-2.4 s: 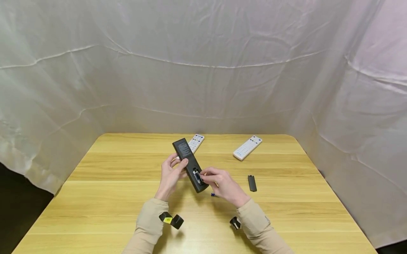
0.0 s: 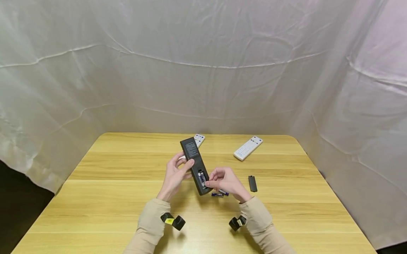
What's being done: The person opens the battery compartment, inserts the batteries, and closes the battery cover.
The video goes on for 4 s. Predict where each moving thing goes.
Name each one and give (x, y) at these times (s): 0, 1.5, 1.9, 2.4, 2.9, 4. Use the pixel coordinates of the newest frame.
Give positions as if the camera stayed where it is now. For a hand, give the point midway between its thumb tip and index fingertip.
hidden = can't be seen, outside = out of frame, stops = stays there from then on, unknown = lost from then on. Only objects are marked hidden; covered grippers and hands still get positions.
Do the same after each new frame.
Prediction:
black battery cover: (252, 183) (252, 183) (252, 183) (252, 185) (251, 184) (247, 177)
right hand: (209, 184) (236, 170) (249, 171) (248, 175) (249, 178) (246, 173)

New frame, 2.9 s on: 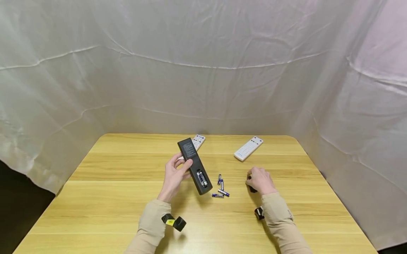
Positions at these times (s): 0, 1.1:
black battery cover: (251, 185) (247, 178)

